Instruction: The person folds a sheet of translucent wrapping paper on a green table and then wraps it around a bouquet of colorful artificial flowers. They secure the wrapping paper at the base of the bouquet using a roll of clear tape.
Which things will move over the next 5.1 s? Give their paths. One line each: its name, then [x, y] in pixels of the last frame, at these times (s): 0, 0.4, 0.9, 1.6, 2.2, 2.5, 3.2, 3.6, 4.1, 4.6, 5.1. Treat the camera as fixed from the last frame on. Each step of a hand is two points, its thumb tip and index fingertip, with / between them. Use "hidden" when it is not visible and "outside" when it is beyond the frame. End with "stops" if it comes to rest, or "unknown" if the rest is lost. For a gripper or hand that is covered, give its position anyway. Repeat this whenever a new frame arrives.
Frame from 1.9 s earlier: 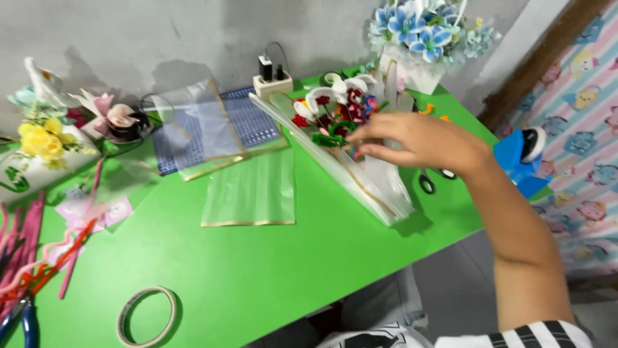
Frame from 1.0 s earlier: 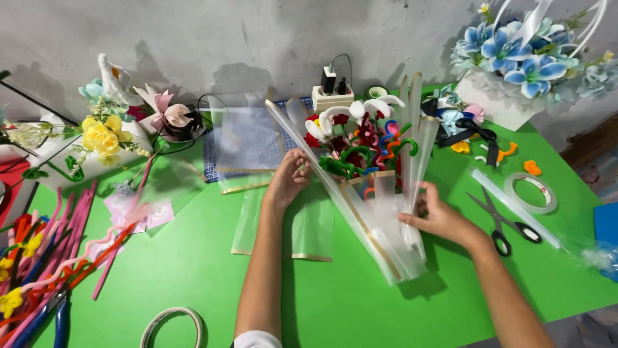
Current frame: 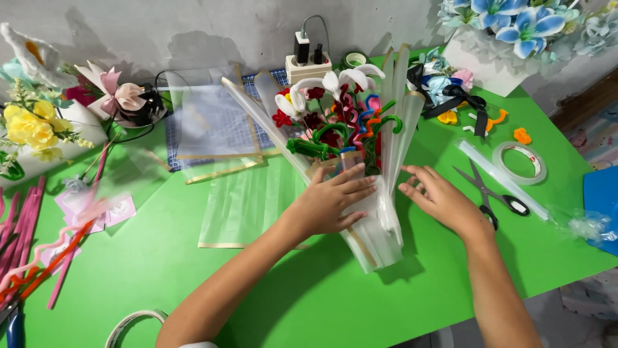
creased translucent wrapping sheet with gold edge: [252, 203] [252, 203] [252, 203] [252, 203] [252, 203] [252, 203] [252, 203] [252, 203] [252, 203] [257, 203] [246, 240]
left hand: [366, 211]/[374, 188] [360, 210]/[373, 186] [331, 217]/[338, 218] [320, 239]/[339, 222] [344, 238]/[361, 215] [346, 237]/[358, 218] [351, 234]/[366, 212] [346, 236]/[357, 214] [335, 251]/[346, 221] [266, 248]/[273, 217] [255, 299]/[259, 262]
right hand: [402, 190]/[403, 169] [386, 212]/[381, 204] [379, 218]/[372, 214] [390, 219]/[374, 221] [397, 201]/[378, 196] [388, 172]/[377, 150] [362, 149]/[360, 133] [397, 167]/[395, 142] [440, 221]/[429, 195] [425, 230]/[412, 204] [393, 220]/[380, 197]

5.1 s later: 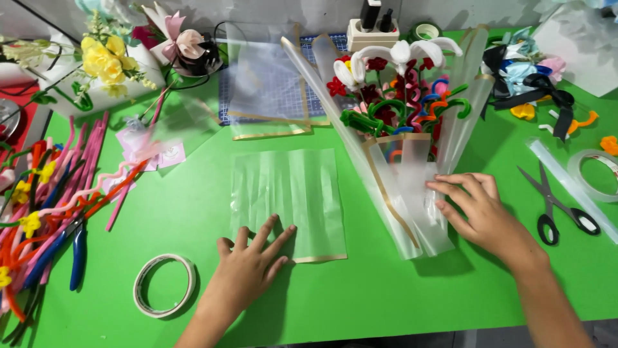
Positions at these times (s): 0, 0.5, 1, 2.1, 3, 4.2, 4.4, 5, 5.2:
creased translucent wrapping sheet with gold edge: [287, 203] [288, 242] [297, 258] [301, 274] [326, 277] [327, 279] [326, 277] [331, 275] [332, 275]
left hand: [286, 260]/[293, 227] [278, 302]/[276, 266] [266, 320]/[262, 294] [254, 316]/[264, 294] [276, 318]/[285, 287] [301, 323]/[296, 278] [305, 322]/[294, 275] [331, 322]/[318, 268] [331, 324]/[318, 269]
right hand: [440, 210]/[429, 185] [382, 316]/[358, 278] [343, 298]/[331, 273] [332, 282]/[313, 254] [344, 313]/[321, 282] [347, 306]/[321, 278] [349, 308]/[321, 279] [347, 305]/[330, 279] [347, 305]/[328, 280]

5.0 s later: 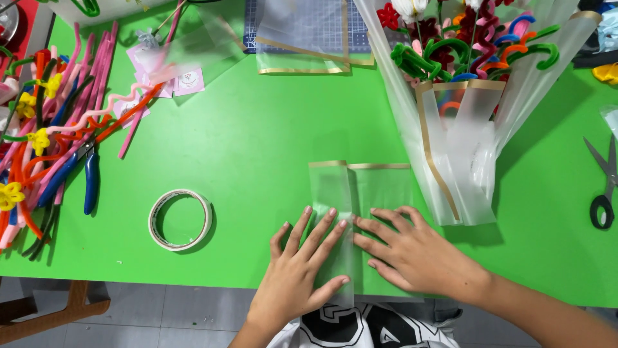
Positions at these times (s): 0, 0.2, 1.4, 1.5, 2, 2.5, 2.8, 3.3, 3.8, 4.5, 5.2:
left hand: [350, 278]/[344, 223] [351, 280]/[343, 224] [353, 266]/[355, 220] [357, 267]/[359, 219] [353, 266]/[354, 218] [357, 268]/[358, 220] [337, 267]/[333, 217] [314, 267]/[308, 223] [310, 263]/[303, 217] [320, 265]/[308, 215] [334, 274]/[320, 220]
right hand: [368, 263]/[352, 236] [368, 264]/[351, 236] [371, 264]/[358, 239] [369, 263]/[362, 241] [369, 264]/[358, 234] [370, 261]/[362, 239] [372, 261]/[351, 234] [353, 270]/[330, 238] [353, 267]/[330, 239] [354, 269]/[332, 232] [354, 269]/[331, 230]

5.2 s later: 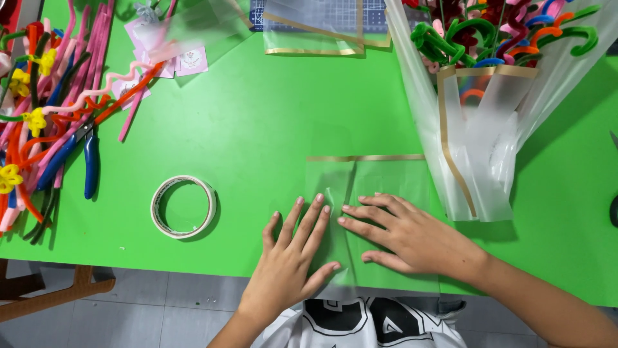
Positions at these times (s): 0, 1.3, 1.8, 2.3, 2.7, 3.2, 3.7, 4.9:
creased translucent wrapping sheet with gold edge: [370, 224] [368, 227] [366, 221] [334, 194] [338, 199] [330, 210] [339, 216] [337, 205]
left hand: [341, 264]/[328, 210] [333, 255]/[327, 194] [309, 203]/[333, 178] [297, 254]/[299, 225] [286, 234]/[288, 218] [281, 226]/[289, 211] [292, 249]/[292, 222] [276, 209]/[283, 208]
right hand: [362, 261]/[339, 220] [361, 260]/[335, 222] [367, 259]/[334, 234] [383, 254]/[370, 232] [386, 243]/[376, 221] [399, 240]/[374, 225] [404, 237]/[369, 220] [400, 243]/[368, 228]

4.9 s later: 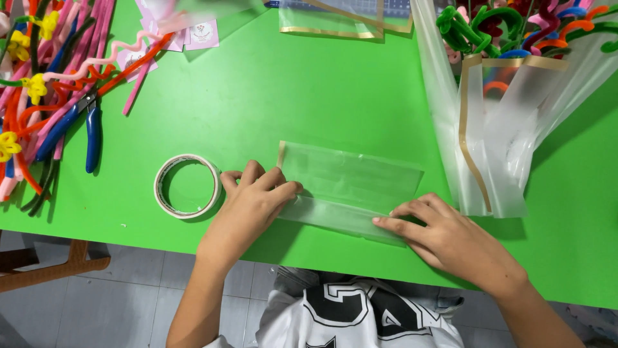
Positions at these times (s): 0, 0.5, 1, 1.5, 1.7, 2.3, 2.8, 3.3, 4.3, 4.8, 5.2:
creased translucent wrapping sheet with gold edge: [348, 195] [348, 196] [351, 202] [341, 211] [338, 210] [328, 229] [337, 218] [346, 206] [352, 211] [331, 231] [325, 211]
left hand: [285, 196]/[293, 195] [321, 235]/[334, 205] [331, 260]/[346, 241] [327, 267]/[338, 254] [326, 269]/[337, 255] [318, 271]/[334, 255] [316, 270]/[333, 255] [321, 266]/[344, 244] [262, 251]/[302, 217] [260, 248]/[283, 221] [316, 253]/[322, 210]
right hand: [409, 236]/[378, 219] [402, 241]/[375, 219] [401, 263]/[374, 236] [387, 221]/[372, 178] [376, 214]/[370, 163] [350, 243]/[324, 205] [388, 226]/[369, 188] [406, 210]/[364, 184] outside/[365, 341] [404, 277]/[382, 251] [395, 248]/[387, 203]

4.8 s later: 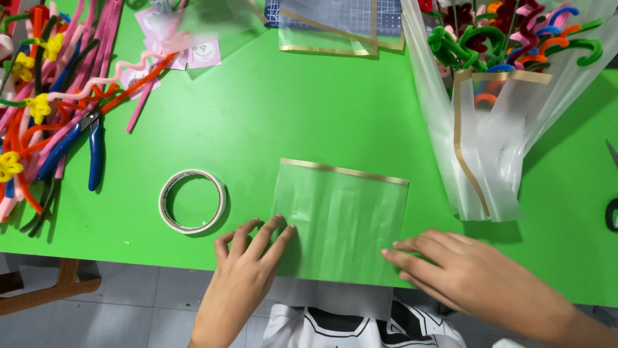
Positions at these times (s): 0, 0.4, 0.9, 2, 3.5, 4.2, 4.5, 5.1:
creased translucent wrapping sheet with gold edge: [337, 237] [330, 217] [339, 219] [324, 221] [315, 220] [321, 214] stops
left hand: [267, 257]/[289, 228] [322, 259]/[328, 216] [339, 261]/[353, 225] [336, 259]/[370, 234] [341, 253]/[348, 221] [357, 247]/[354, 209] [355, 249]/[356, 210] [275, 254]/[275, 219]
right hand: [411, 278]/[388, 254] [400, 251]/[390, 207] [409, 239]/[390, 203] [367, 238]/[355, 207] [379, 234]/[359, 223] [375, 233]/[366, 218] [381, 226]/[367, 206] [391, 233]/[377, 216]

